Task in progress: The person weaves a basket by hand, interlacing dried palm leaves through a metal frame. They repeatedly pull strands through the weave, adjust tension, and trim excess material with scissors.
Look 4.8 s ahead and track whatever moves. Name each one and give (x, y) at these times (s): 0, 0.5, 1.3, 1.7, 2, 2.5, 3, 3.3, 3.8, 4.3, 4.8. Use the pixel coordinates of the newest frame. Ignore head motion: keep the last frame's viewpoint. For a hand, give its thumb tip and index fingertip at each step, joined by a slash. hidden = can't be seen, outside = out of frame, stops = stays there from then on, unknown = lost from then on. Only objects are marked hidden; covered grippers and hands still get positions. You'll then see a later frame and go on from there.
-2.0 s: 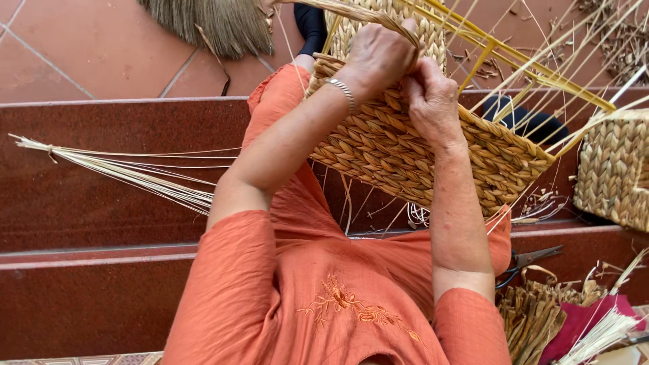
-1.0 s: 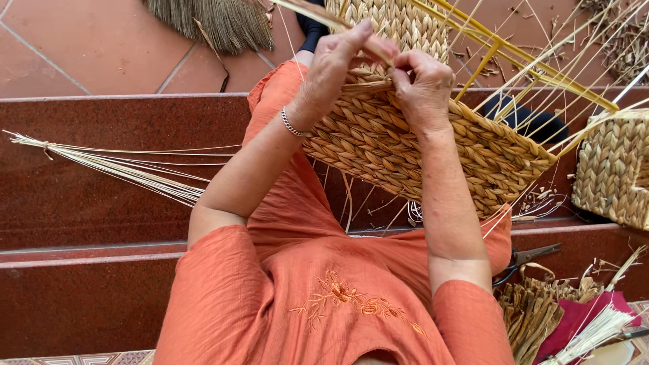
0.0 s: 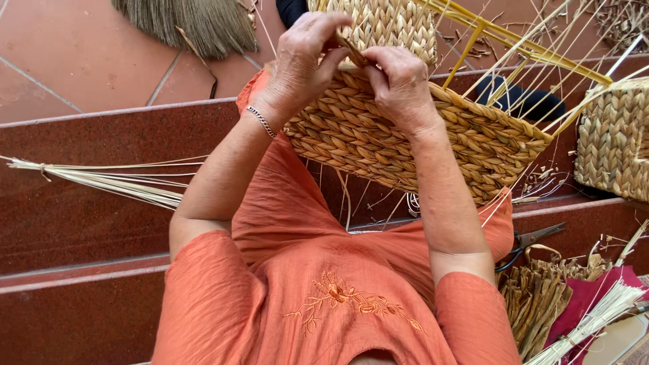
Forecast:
partly woven basket on yellow metal frame: (411, 132) (411, 131) (417, 135) (417, 128) (415, 132) (416, 130) (414, 131) (418, 127) (392, 120) (407, 122) (413, 120)
dried leaf strand with thin curled tip: (348, 47) (371, 39) (336, 54) (326, 44) (338, 19) (358, 18) (316, 31) (191, 39) hidden hidden hidden
left hand: (342, 48)/(339, 29) (365, 25)/(359, 30) (327, 53)/(314, 48) (309, 70)/(296, 67) (332, 41)/(336, 37) outside/(334, 13) (325, 37)/(308, 20) (318, 42)/(295, 45) (308, 33)/(305, 35) (285, 63)/(283, 66) (279, 46)/(273, 52)
right hand: (368, 65)/(365, 57) (376, 53)/(373, 54) (367, 45)/(372, 42) (356, 49)/(351, 42) (357, 50)/(351, 49) (365, 43)/(359, 44) (355, 52)/(349, 57) (416, 72)/(412, 56) (498, 167)/(515, 155) (503, 163)/(529, 153) (490, 256)/(492, 257)

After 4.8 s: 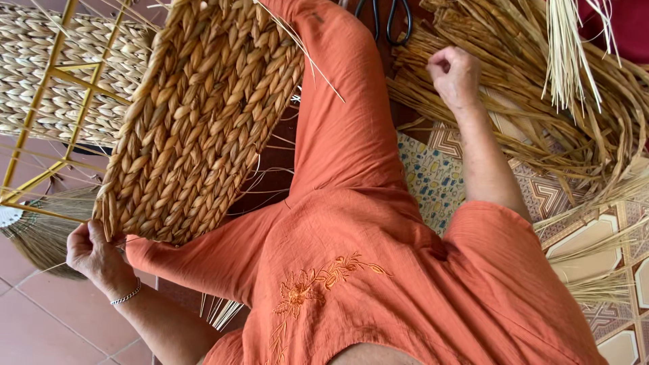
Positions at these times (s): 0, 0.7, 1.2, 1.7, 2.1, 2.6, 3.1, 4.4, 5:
partly woven basket on yellow metal frame: (203, 117) (216, 117) (216, 117) (226, 111) (203, 134) (205, 130) (200, 132) (220, 121) (202, 143)
long golden dried leaf strand: hidden (405, 52) (135, 248) (103, 267) (84, 278) (66, 257) (69, 266) (115, 263) (108, 221)
left hand: (91, 221)/(98, 225) (79, 211)/(56, 208) (107, 268)/(104, 252) unknown
right hand: (429, 62)/(431, 61) (407, 71)/(416, 68) (174, 233)/(162, 227) (106, 172)/(103, 174) (94, 196)/(92, 198) (88, 183)/(82, 183) (96, 209)/(85, 210) (95, 187)/(80, 187) (424, 19)/(421, 15)

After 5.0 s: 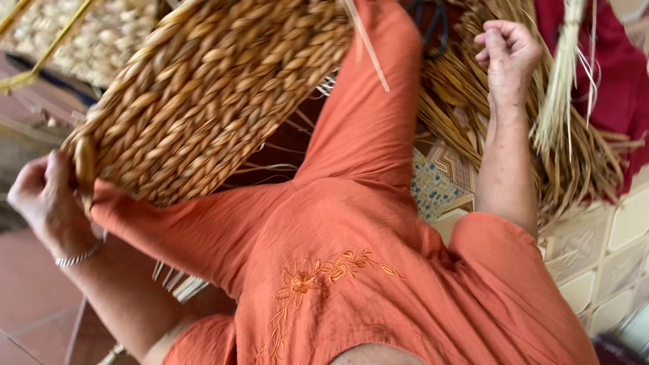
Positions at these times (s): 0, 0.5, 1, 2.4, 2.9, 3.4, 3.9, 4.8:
partly woven basket on yellow metal frame: (213, 96) (214, 79) (221, 84) (203, 85) (192, 93) (183, 94) (168, 104) (197, 89)
long golden dried leaf strand: (86, 162) (84, 160) (97, 154) (111, 161) (92, 196) (78, 210) (76, 189) (73, 148)
long brown dried leaf strand: hidden hidden (440, 40) hidden (39, 201) (18, 183) (60, 163) (12, 109)
left hand: (58, 159)/(69, 164) (56, 155)/(63, 158) (58, 149)/(26, 142) unknown
right hand: (483, 30)/(481, 25) (439, 88)/(442, 86) (444, 55)/(452, 57) (67, 104)/(68, 107) (84, 131)/(77, 131) (55, 102)/(29, 92) (70, 157)/(50, 151) (51, 107)/(44, 105)

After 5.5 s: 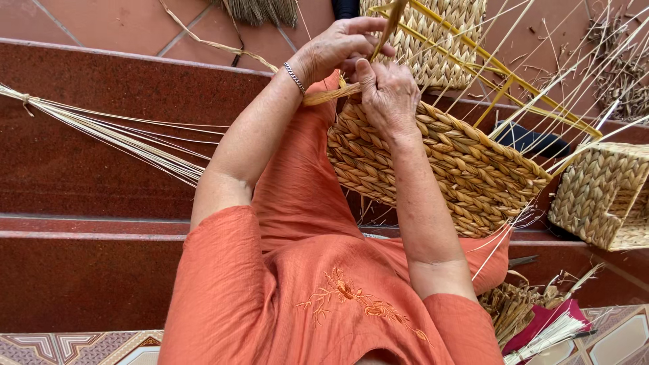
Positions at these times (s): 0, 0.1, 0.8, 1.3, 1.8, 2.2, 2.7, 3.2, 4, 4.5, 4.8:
partly woven basket on yellow metal frame: (436, 162) (437, 162) (423, 161) (420, 161) (428, 160) (442, 166) (390, 107) (383, 76) (470, 135) stops
long golden dried leaf strand: (324, 96) (325, 98) (399, 60) stops
long brown dried leaf strand: (390, 25) (392, 27) (331, 13) (306, 25) (285, 36) (287, 26) outside outside outside stops
tied bundle of pale thin sticks: (546, 340) (546, 340) (546, 340) (546, 340) (546, 340) (546, 340) (546, 340) (492, 307) (520, 282) (500, 271) (500, 271)
left hand: (368, 51)/(387, 26) (370, 52)/(385, 32) (311, 18)/(316, 14) (288, 9)/(298, 13) (238, 4)/(258, 13) outside outside outside (435, 112)/(436, 108) (428, 102)/(428, 98) (432, 105)/(432, 101)
right hand: (359, 66)/(367, 77) (356, 69)/(363, 79) (431, 126)/(429, 119) (423, 125)/(423, 118) (422, 126)/(421, 120) (429, 128)/(427, 122) (488, 239)/(489, 235) (467, 295)/(472, 302) (486, 262)/(478, 260) (459, 311)/(466, 312) (451, 317)/(454, 316)

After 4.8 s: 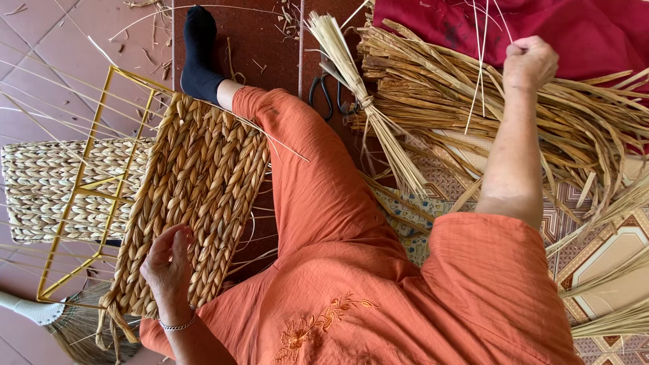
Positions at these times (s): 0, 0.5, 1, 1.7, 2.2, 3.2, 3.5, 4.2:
partly woven basket on yellow metal frame: (193, 205) (193, 205) (193, 205) (193, 205) (168, 202) (177, 196) (180, 198) (183, 211)
long golden dried leaf strand: (122, 324) (122, 324) (122, 324) (122, 324) (136, 324) (55, 357) (117, 296) (75, 297)
long brown dried leaf strand: (100, 326) (100, 326) (100, 326) (100, 326) (100, 326) hidden hidden (107, 270)
single thin pale stick: (511, 39) (507, 58) (370, 108) (182, 237) (160, 312) (217, 262) (216, 262) (202, 259)
left hand: (180, 233)/(181, 226) (194, 230)/(195, 223) (235, 205)/(237, 196) (183, 238)/(181, 227) (167, 305)/(159, 294) (155, 241)/(143, 236) (152, 240)/(147, 235) (122, 239)/(132, 233)
right hand: (517, 49)/(513, 47) (510, 40)/(517, 36) (376, 123)/(376, 121) (235, 233)/(231, 231) (157, 272)/(147, 276) (75, 304)/(81, 303) (123, 250)/(118, 242) (98, 249)/(100, 245)

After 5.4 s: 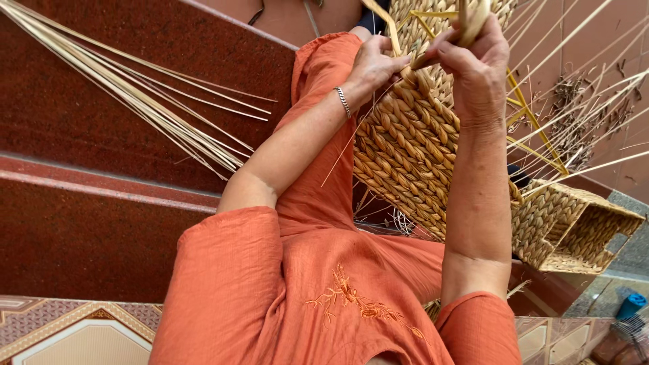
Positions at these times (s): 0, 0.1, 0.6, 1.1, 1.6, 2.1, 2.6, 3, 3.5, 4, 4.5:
partly woven basket on yellow metal frame: (418, 157) (418, 155) (430, 159) (428, 160) (433, 154) (436, 160) (439, 170) (437, 173) (444, 174) stops
long golden dried leaf strand: (446, 41) (455, 25) (441, 49) (468, 40) (472, 60) (533, 158) (472, 183) (470, 157) stops
long brown dried leaf strand: (385, 20) (380, 23) (362, 9) (352, 11) (358, 11) (400, 27) (438, 48) (466, 74) (536, 96) (496, 116) (505, 140)
single thin pale stick: (352, 137) (352, 138) (343, 143) (339, 145) (333, 143) (340, 140) (339, 139) (336, 146) (340, 146) (351, 136) (351, 140)
left hand: (407, 59)/(398, 55) (409, 62)/(394, 53) (414, 65)/(418, 62) (405, 43)/(409, 56) (386, 46)/(392, 42) (400, 57)/(407, 52) (422, 62)/(422, 51) (422, 65)/(425, 54) (417, 77)/(438, 63) (418, 72)/(416, 70) (428, 79)/(426, 76)
right hand: (444, 41)/(453, 21) (435, 36)/(442, 18) (444, 42)/(441, 43) (447, 48)/(469, 32) (482, 52)/(500, 27) (514, 180)/(530, 180) (514, 258)/(528, 257) (494, 165)/(496, 156) (445, 73)/(464, 64) (523, 130)/(526, 120) (531, 196)/(521, 200)

